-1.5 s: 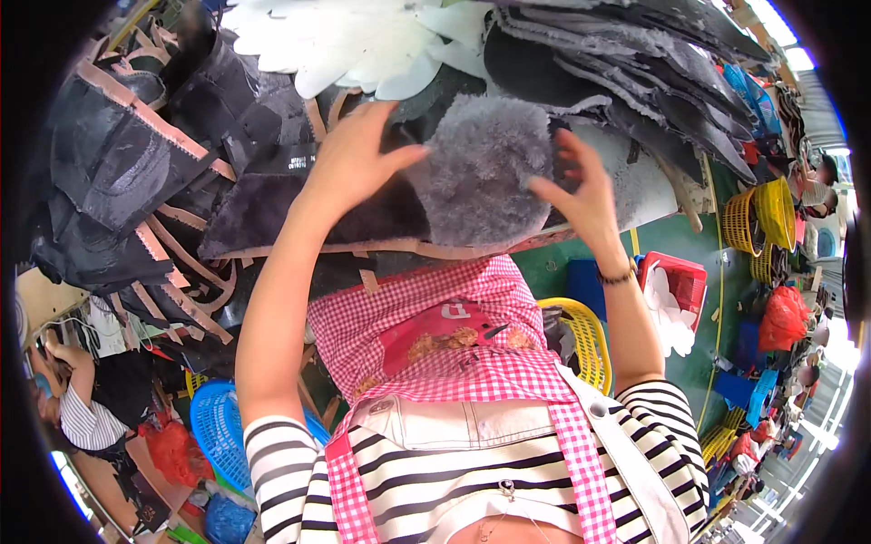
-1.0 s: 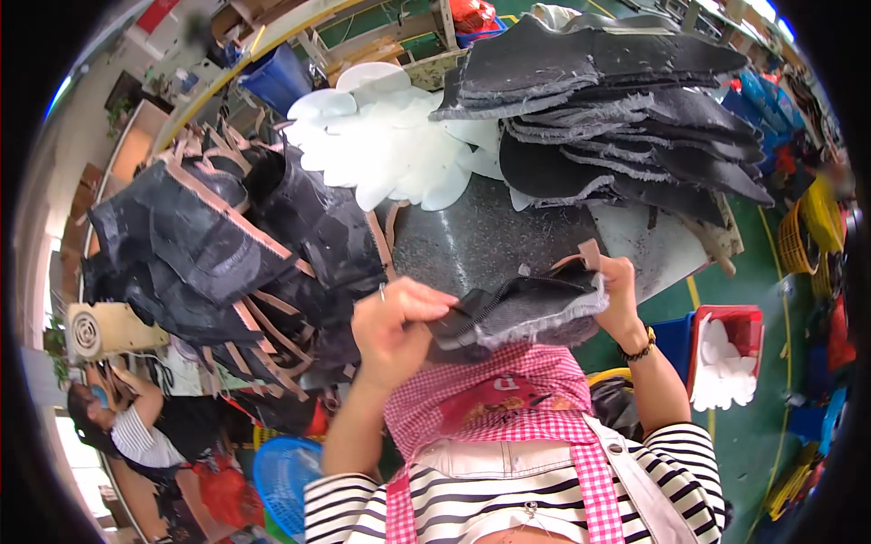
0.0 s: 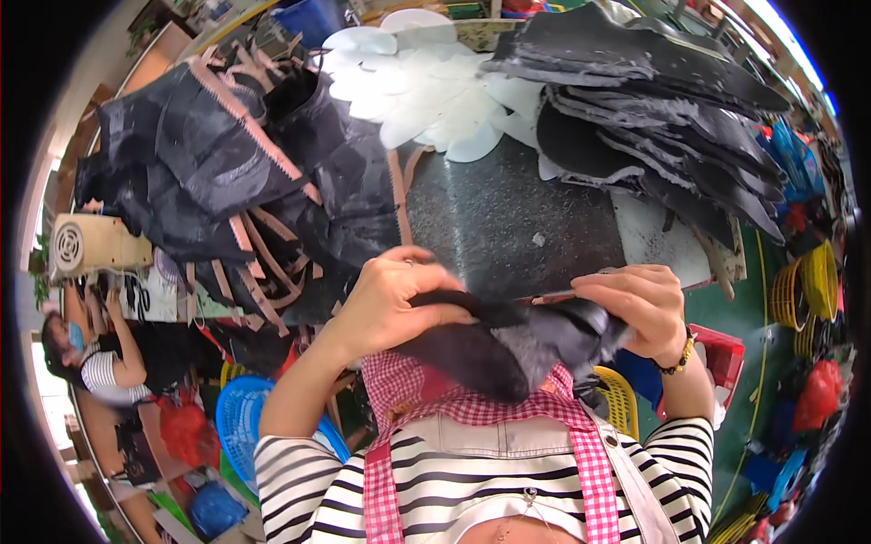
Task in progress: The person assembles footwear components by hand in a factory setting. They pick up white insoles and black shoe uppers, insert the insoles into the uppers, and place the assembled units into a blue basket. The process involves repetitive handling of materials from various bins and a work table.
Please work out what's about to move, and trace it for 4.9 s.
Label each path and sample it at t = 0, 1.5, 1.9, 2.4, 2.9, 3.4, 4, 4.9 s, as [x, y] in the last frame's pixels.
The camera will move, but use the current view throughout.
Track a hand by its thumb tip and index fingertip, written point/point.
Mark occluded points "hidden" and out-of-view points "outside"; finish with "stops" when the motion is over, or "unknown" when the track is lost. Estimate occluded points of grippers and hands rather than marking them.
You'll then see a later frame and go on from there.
fur-lined black shoe upper: [510, 343] [290, 453] stops
black shoe upper with pink trim: [197, 143] [197, 143] [211, 139] [190, 145] [369, 217] [332, 211] [348, 203] [441, 241]
white toe insert: hidden hidden hidden hidden hidden [451, 188] [466, 205] [528, 216]
left hand: [467, 318]/[463, 295] [222, 348]/[204, 347] [210, 137]/[184, 153] [177, 122]/[152, 88] [338, 194]/[369, 174] [441, 273]/[442, 245] [449, 238]/[435, 228] [454, 144]/[442, 121]
right hand: [592, 324]/[580, 286] [446, 219]/[435, 210] [508, 146]/[499, 129] [507, 87]/[508, 75] [517, 80]/[518, 70] [448, 167]/[441, 162] [497, 184]/[505, 168] [502, 80]/[499, 64]

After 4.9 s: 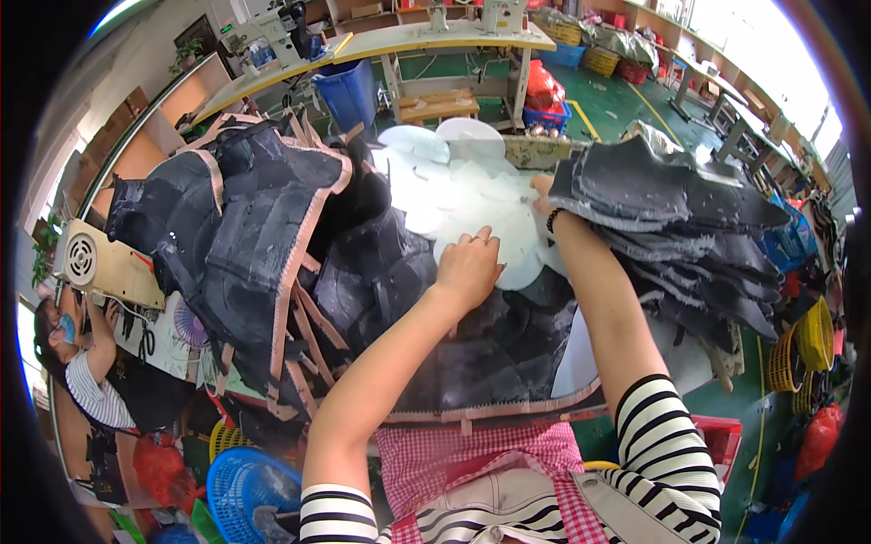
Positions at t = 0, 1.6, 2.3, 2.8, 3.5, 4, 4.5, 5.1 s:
black shoe upper with pink trim: [483, 360] [491, 380] [484, 380] [478, 360] [481, 372] [484, 342] [513, 369] [495, 364]
white notched heel insert: hidden [453, 365] [457, 368] [442, 386] hidden hidden hidden hidden
black and grey fur lining: [660, 188] [660, 188] [660, 188] [660, 188] [660, 188] [660, 188] [660, 188] [649, 169]
left hand: [505, 270]/[496, 246] [431, 421]/[426, 411] [428, 402]/[436, 382] [421, 404]/[411, 402] [431, 411]/[440, 365] [438, 406]/[440, 390] [532, 424]/[543, 370] [641, 254]/[661, 230]
right hand: [543, 198]/[541, 181] [509, 386]/[493, 372] [500, 386]/[487, 366] [459, 407]/[453, 390] [475, 406]/[481, 391] [571, 272]/[564, 250] [573, 398]/[556, 373] [712, 172]/[708, 163]

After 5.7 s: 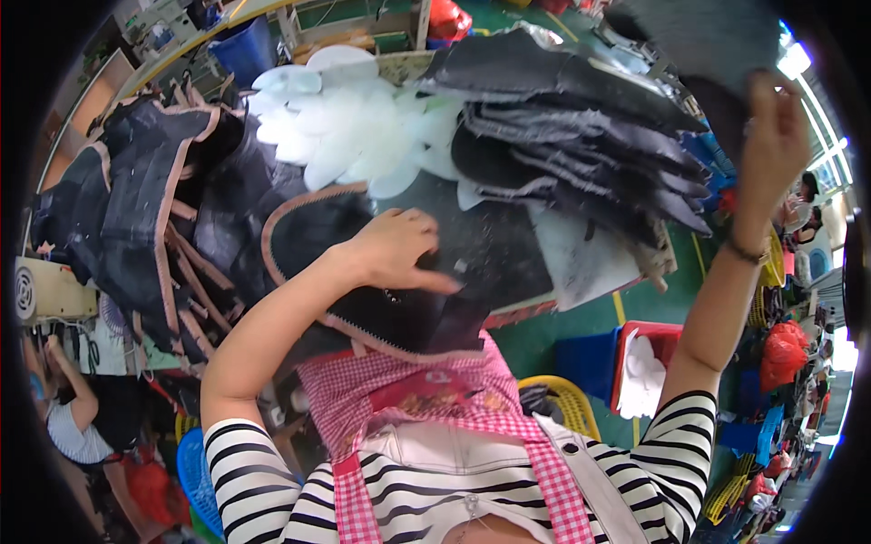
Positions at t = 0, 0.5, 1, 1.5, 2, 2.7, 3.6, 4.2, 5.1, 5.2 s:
black shoe upper with pink trim: [374, 292] [354, 409] [418, 309] [413, 306] [405, 328] [394, 397] [380, 390] [367, 392] [375, 426] [374, 430]
black and grey fur lining: [714, 61] [400, 286] [475, 257] [467, 261] [426, 280] [377, 312] [399, 257] [362, 282] [367, 329] [364, 330]
left hand: [442, 276]/[425, 247] [351, 401]/[311, 396] [443, 263]/[416, 257] [437, 272]/[412, 269] [426, 308]/[415, 270] [406, 372]/[381, 346] [395, 346]/[366, 318] [331, 353]/[307, 334] [312, 381]/[271, 313] [318, 370]/[290, 299]
right hand: [720, 74]/[724, 64] [433, 365]/[418, 348] [509, 274]/[529, 285] [508, 275]/[521, 269] [491, 304]/[479, 281] [478, 351]/[474, 340] [431, 349]/[425, 317] [421, 354]/[436, 304] [369, 383]/[437, 357] [352, 385]/[416, 357]

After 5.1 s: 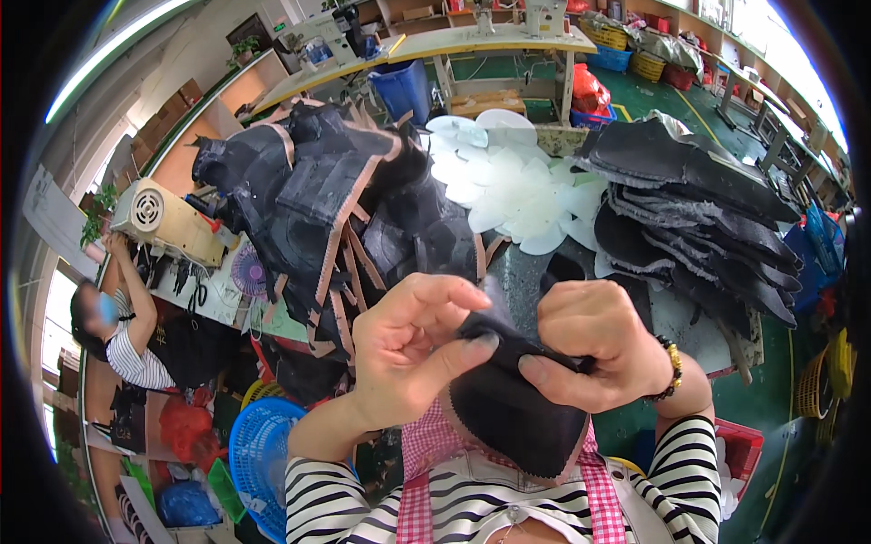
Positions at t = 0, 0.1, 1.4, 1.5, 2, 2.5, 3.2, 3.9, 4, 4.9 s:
black shoe upper with pink trim: [517, 401] [513, 406] [508, 360] [510, 364] [500, 342] [502, 344] [532, 327] stops
black and grey fur lining: [524, 337] [519, 338] [528, 290] [524, 305] [535, 311] [541, 298] [540, 322] stops
left hand: [486, 354]/[481, 295] [490, 349]/[492, 291] [442, 315]/[457, 307] [444, 327]/[462, 316] [473, 349]/[478, 339] [464, 328]/[484, 322] [468, 382]/[487, 357] [495, 396]/[500, 366] [497, 398]/[499, 366] [481, 345]/[454, 305]
right hand: [526, 367]/[577, 360] [512, 366]/[563, 357] [560, 339]/[549, 325] [551, 347]/[539, 335] [533, 381]/[532, 333] [555, 342]/[531, 322] [552, 373]/[532, 354] [546, 376]/[537, 366] [549, 381]/[537, 370] [544, 392]/[505, 369]

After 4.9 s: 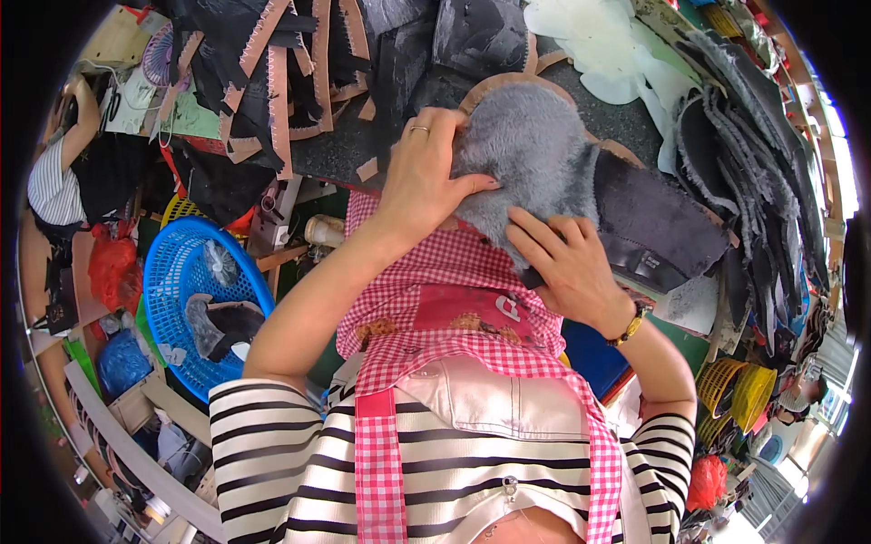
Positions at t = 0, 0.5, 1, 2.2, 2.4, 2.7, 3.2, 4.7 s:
black shoe upper with pink trim: [572, 188] [579, 190] [579, 200] [520, 218] [530, 223] [575, 211] [580, 229] [630, 256]
black and grey fur lining: [585, 188] [590, 197] [594, 206] [499, 231] [504, 228] [510, 235] [521, 237] [624, 253]
left hand: [486, 179]/[467, 111] [490, 177]/[454, 89] [486, 164]/[463, 134] [489, 195]/[487, 180] [528, 209]/[508, 181] [563, 218]/[541, 195] [561, 213]/[542, 190] [575, 130]/[542, 20]
right hand: [547, 271]/[513, 226] [553, 153]/[565, 106] [525, 136]/[549, 115] [599, 232]/[611, 186] [602, 239]/[616, 195] [610, 243]/[624, 243] [629, 227]/[658, 215] [656, 297]/[671, 262]

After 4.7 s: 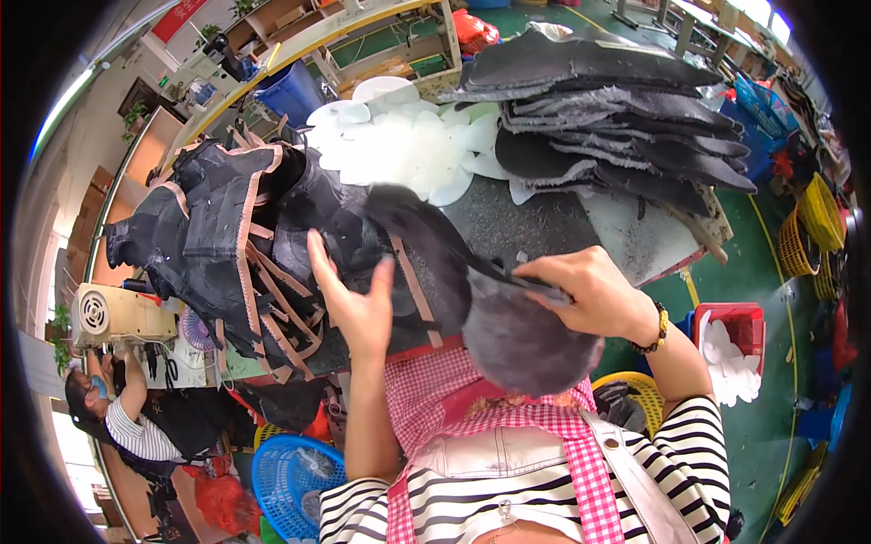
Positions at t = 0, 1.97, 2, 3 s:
black shoe upper with pink trim: [490, 299] [369, 397] [364, 392] [405, 425]
black and grey fur lining: [483, 302] [380, 426] [378, 424] [416, 427]
left hand: [410, 263]/[347, 229] [343, 414]/[330, 408] [340, 426]/[329, 416] [402, 436]/[384, 410]
right hand: [543, 301]/[523, 274] [378, 342]/[348, 348] [377, 340]/[346, 348] [428, 387]/[392, 393]

